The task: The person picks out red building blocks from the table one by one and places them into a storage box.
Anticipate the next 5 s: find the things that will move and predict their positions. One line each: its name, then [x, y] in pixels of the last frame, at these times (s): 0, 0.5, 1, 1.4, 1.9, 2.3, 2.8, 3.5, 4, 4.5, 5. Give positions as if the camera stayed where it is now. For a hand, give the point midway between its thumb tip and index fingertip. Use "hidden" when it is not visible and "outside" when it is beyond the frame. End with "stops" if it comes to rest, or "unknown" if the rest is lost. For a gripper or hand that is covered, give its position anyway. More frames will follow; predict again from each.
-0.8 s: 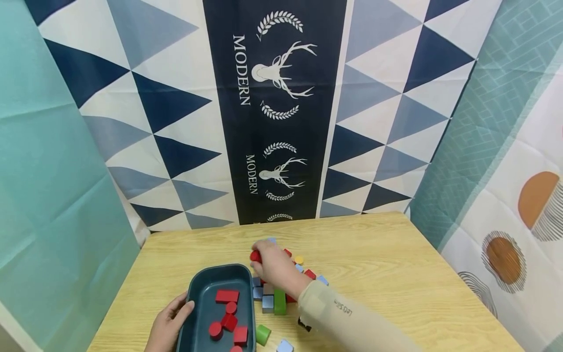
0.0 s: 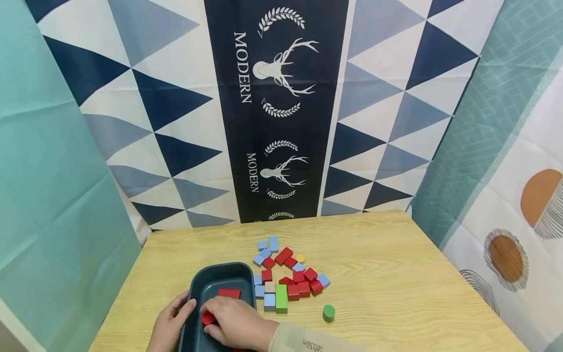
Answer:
red cylinder block: [208, 319] [203, 341] [210, 331] [210, 331] [210, 330] [210, 328] [216, 330] stops
red cube block: [268, 263] [268, 263] [268, 263] [268, 263] [268, 263] [268, 263] [268, 263] [268, 263] [268, 260] [270, 260] [238, 266]
right hand: [211, 323] [209, 345] [216, 336] [216, 336] [214, 335] [212, 331] [215, 314] [272, 256] [276, 264] [279, 263] [242, 270]

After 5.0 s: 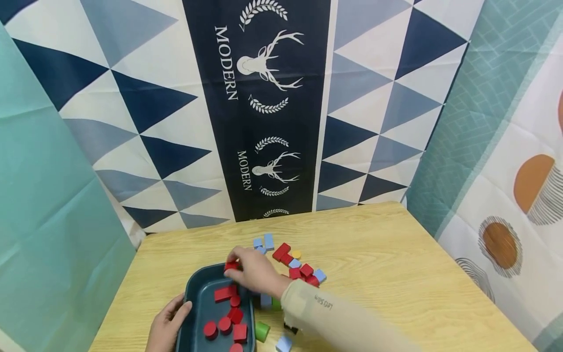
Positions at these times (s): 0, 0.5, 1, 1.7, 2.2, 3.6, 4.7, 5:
red cube block: [231, 266] [207, 316] [208, 319] [208, 323] [210, 322] stops
right hand: [235, 270] [210, 319] [215, 321] [217, 321] [217, 320] [220, 302] [269, 275] [269, 272]

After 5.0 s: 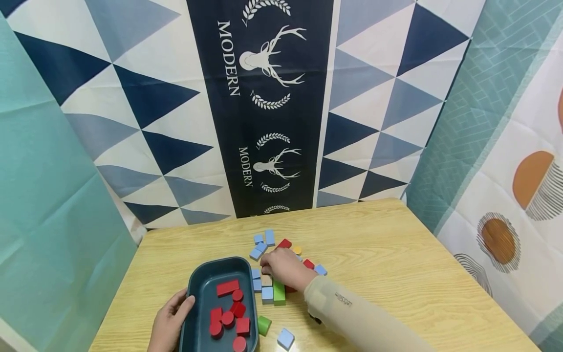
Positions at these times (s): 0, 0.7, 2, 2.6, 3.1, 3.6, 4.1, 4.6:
red cube block: [264, 270] [236, 264] [217, 301] [218, 302] [218, 301] [222, 297] stops
right hand: [271, 268] [242, 267] [224, 303] [224, 302] [223, 302] [236, 281] [296, 232] [287, 249]

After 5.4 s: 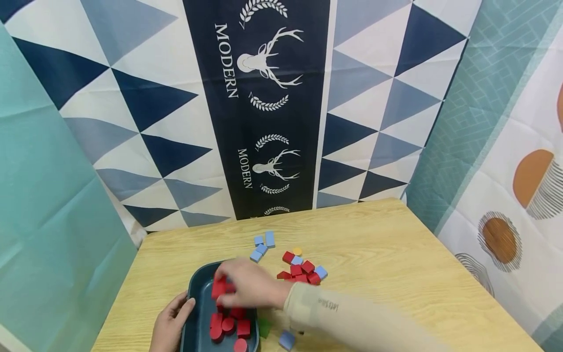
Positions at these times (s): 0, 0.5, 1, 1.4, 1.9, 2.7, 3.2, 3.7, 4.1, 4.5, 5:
long red rectangular block: [219, 287] [208, 344] [212, 344] [211, 342] stops
red cube block: [289, 257] [289, 257] [289, 257] [289, 257] [289, 257] [289, 257] [286, 257] [280, 260] [242, 275] [226, 303] [226, 303]
right hand: [227, 289] [214, 346] [216, 350] [217, 349] [215, 347] [262, 272] [295, 259] [291, 262] [251, 279] [232, 307] [234, 308]

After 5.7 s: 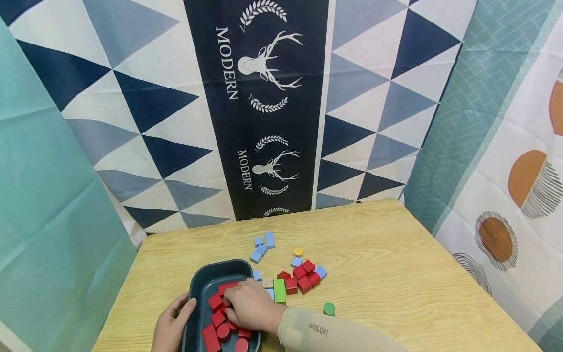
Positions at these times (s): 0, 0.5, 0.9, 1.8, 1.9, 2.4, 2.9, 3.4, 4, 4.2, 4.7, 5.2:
red cube block: [309, 266] [309, 266] [309, 266] [308, 264] [307, 264] [308, 263] [306, 259] [250, 273] [226, 297] stops
right hand: [235, 310] [234, 311] [233, 310] [309, 264] [313, 267] [316, 265] [313, 258] [259, 275] [235, 296] stops

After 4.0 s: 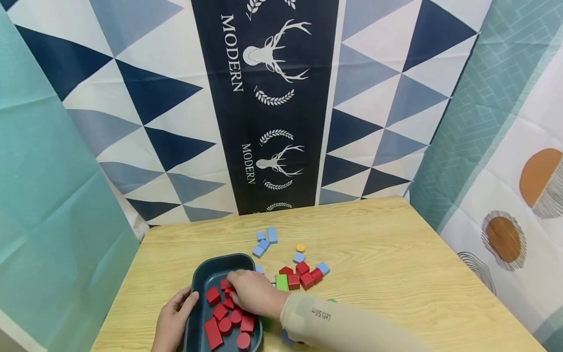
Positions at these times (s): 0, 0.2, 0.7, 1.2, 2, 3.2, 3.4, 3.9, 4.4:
red cube block: [303, 268] [303, 268] [303, 268] [303, 268] [303, 268] [302, 268] [301, 265] [296, 255] [230, 287]
right hand: [238, 291] [238, 289] [240, 288] [240, 289] [244, 285] [310, 269] [309, 267] [302, 257] [238, 290]

